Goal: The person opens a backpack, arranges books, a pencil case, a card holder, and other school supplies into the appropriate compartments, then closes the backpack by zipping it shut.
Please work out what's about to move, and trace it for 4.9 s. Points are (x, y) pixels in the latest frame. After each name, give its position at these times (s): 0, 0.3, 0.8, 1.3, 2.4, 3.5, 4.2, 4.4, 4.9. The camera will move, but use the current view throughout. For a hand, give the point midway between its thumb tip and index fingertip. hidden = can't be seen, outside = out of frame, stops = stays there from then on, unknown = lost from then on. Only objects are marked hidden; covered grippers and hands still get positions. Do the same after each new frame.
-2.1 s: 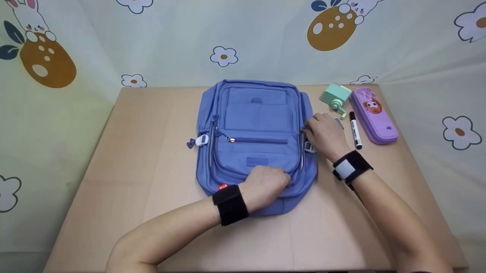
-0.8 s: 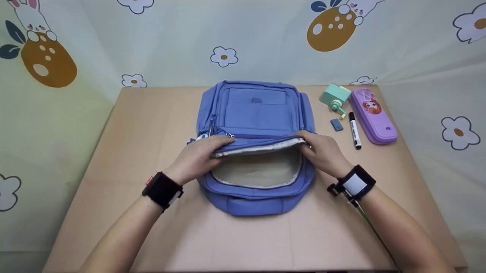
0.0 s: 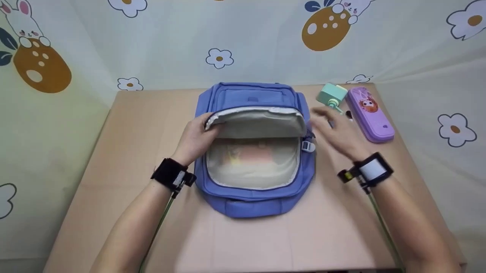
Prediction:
purple pencil case: (370, 114) (368, 112) (368, 110) (348, 80) (242, 148) (247, 148) stops
left hand: (219, 125) (220, 122) (220, 122) (220, 120) stops
right hand: (310, 116) (365, 115) (372, 121) (355, 103) (246, 157) (318, 121) (335, 97) (333, 97) (331, 103)

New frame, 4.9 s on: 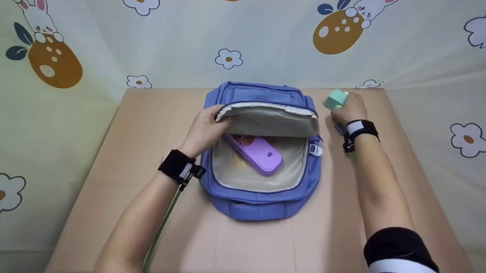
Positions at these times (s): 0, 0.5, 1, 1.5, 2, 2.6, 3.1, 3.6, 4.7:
mint green pencil sharpener: (336, 100) (335, 95) (348, 89) (296, 150) (286, 140) (290, 146) (290, 146) hidden hidden
left hand: (230, 118) (230, 118) (230, 116) (230, 113) (231, 113) (231, 118) (235, 126) (232, 153) (251, 181)
right hand: (340, 108) (337, 99) (347, 97) (294, 153) (284, 138) (304, 140) (316, 133) (312, 154) (302, 178)

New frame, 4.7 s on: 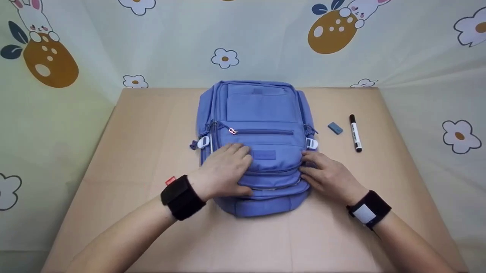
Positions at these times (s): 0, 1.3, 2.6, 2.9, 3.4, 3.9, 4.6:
left hand: (247, 179) (285, 161) (286, 162) (287, 161) (287, 161) (288, 161) (292, 181)
right hand: (298, 175) (302, 127) (308, 144) (309, 144) (311, 150) (311, 164) (311, 163)

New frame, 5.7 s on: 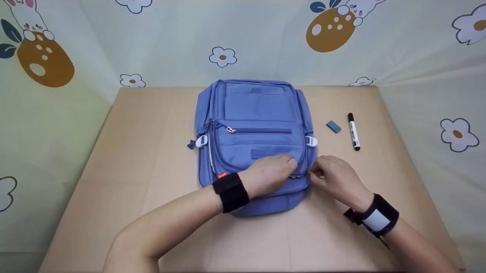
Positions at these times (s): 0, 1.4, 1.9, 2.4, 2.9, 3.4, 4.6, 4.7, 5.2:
left hand: (286, 172) (259, 178) (256, 180) (235, 179) (234, 178) (233, 180) (217, 177) (217, 177) (244, 190)
right hand: (309, 176) (292, 191) (289, 192) (291, 192) (281, 193) (266, 193) (244, 193) (244, 193) (250, 194)

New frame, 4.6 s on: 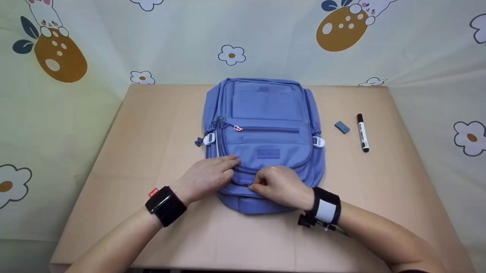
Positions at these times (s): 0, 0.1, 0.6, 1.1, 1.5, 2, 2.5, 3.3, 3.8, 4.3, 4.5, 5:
left hand: (224, 175) (224, 174) (250, 188) (244, 186) (241, 184) (219, 180) (214, 178) (208, 164) (207, 159) (206, 159) (206, 156) (205, 131)
right hand: (249, 191) (249, 191) (256, 192) (272, 186) (271, 186) (273, 185) (257, 187) (247, 182) (246, 183) (230, 179) stops

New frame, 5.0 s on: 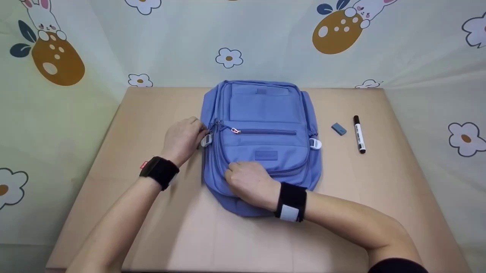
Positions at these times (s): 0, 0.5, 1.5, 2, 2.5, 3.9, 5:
left hand: (203, 133) (203, 125) (214, 122) (213, 126) (212, 127) (212, 143) (215, 160)
right hand: (229, 181) (229, 181) (236, 177) (232, 131) (224, 128) (236, 159) (249, 173)

